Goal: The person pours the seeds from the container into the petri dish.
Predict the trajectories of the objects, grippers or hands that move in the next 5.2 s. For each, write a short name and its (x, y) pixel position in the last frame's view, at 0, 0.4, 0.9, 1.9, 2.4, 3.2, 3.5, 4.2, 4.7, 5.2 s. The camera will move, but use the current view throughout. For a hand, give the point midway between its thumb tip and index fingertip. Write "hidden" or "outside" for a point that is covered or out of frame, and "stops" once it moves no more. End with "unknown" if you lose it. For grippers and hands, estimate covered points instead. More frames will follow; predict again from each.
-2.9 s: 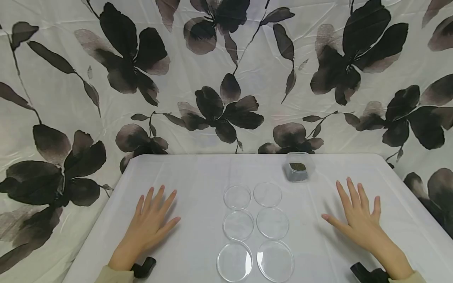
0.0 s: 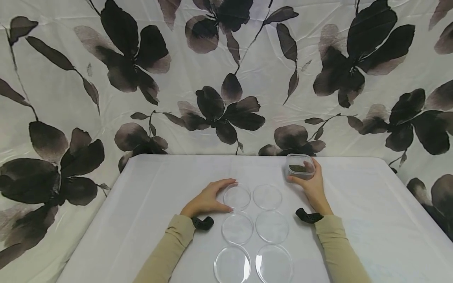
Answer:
clear plastic seed container: (300, 167) (299, 166) (295, 165) (280, 158) (272, 160) (262, 164) (258, 167) (251, 170) (249, 171) (247, 172)
right hand: (294, 166) (292, 166) (289, 163) (273, 159) (266, 160) (256, 164) (253, 166) (248, 170) stops

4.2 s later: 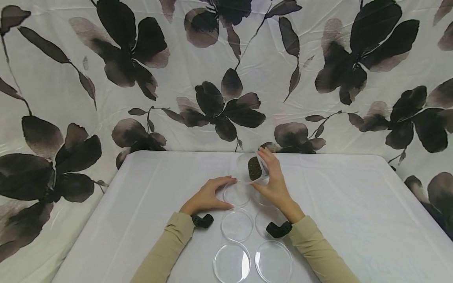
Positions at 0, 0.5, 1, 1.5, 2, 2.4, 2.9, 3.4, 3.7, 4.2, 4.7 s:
clear plastic seed container: (251, 167) (249, 169) (247, 169) (246, 170) (245, 171) (245, 172) stops

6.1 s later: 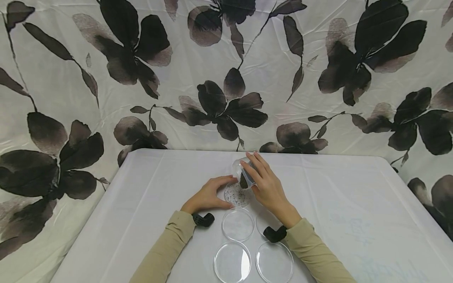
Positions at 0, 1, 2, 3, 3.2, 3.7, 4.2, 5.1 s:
clear plastic seed container: (244, 173) (244, 174) (244, 173) (244, 173) (244, 173) (247, 171) (249, 169) (255, 168)

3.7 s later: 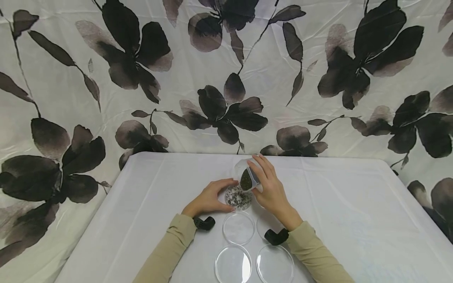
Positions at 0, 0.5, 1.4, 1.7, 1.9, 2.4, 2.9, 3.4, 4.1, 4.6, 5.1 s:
clear plastic seed container: (248, 175) (249, 173) (255, 172) (266, 166) (278, 163) (298, 162) (305, 166) (306, 171) stops
right hand: (244, 173) (245, 172) (250, 170) (261, 165) (271, 163) (290, 161) (297, 164) (300, 170) (303, 164) (293, 162) (278, 170)

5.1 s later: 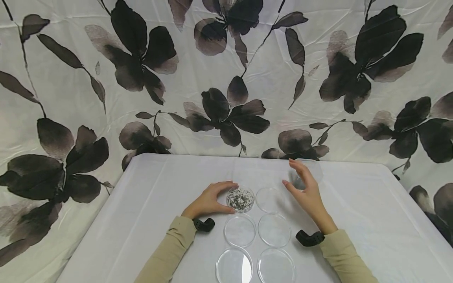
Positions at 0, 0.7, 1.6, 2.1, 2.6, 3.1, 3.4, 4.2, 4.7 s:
small clear petri dish lid: (270, 200) (270, 200) (270, 200) (270, 199) (270, 199) (270, 199) (270, 198) (269, 194) (262, 191)
right hand: (280, 171) (267, 189) (266, 198) (265, 197) (265, 196) (265, 195) (264, 194) (261, 188) (255, 185)

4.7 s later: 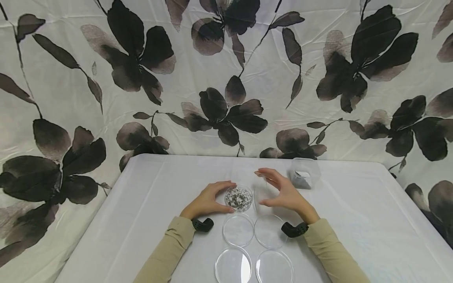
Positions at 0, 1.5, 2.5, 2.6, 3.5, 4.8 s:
small clear petri dish lid: (260, 190) (238, 195) stops
left hand: (229, 196) (226, 192) (225, 193) (225, 193) (213, 213) (226, 226)
right hand: (253, 185) (225, 198) (228, 194) (231, 191) (276, 161) (299, 172)

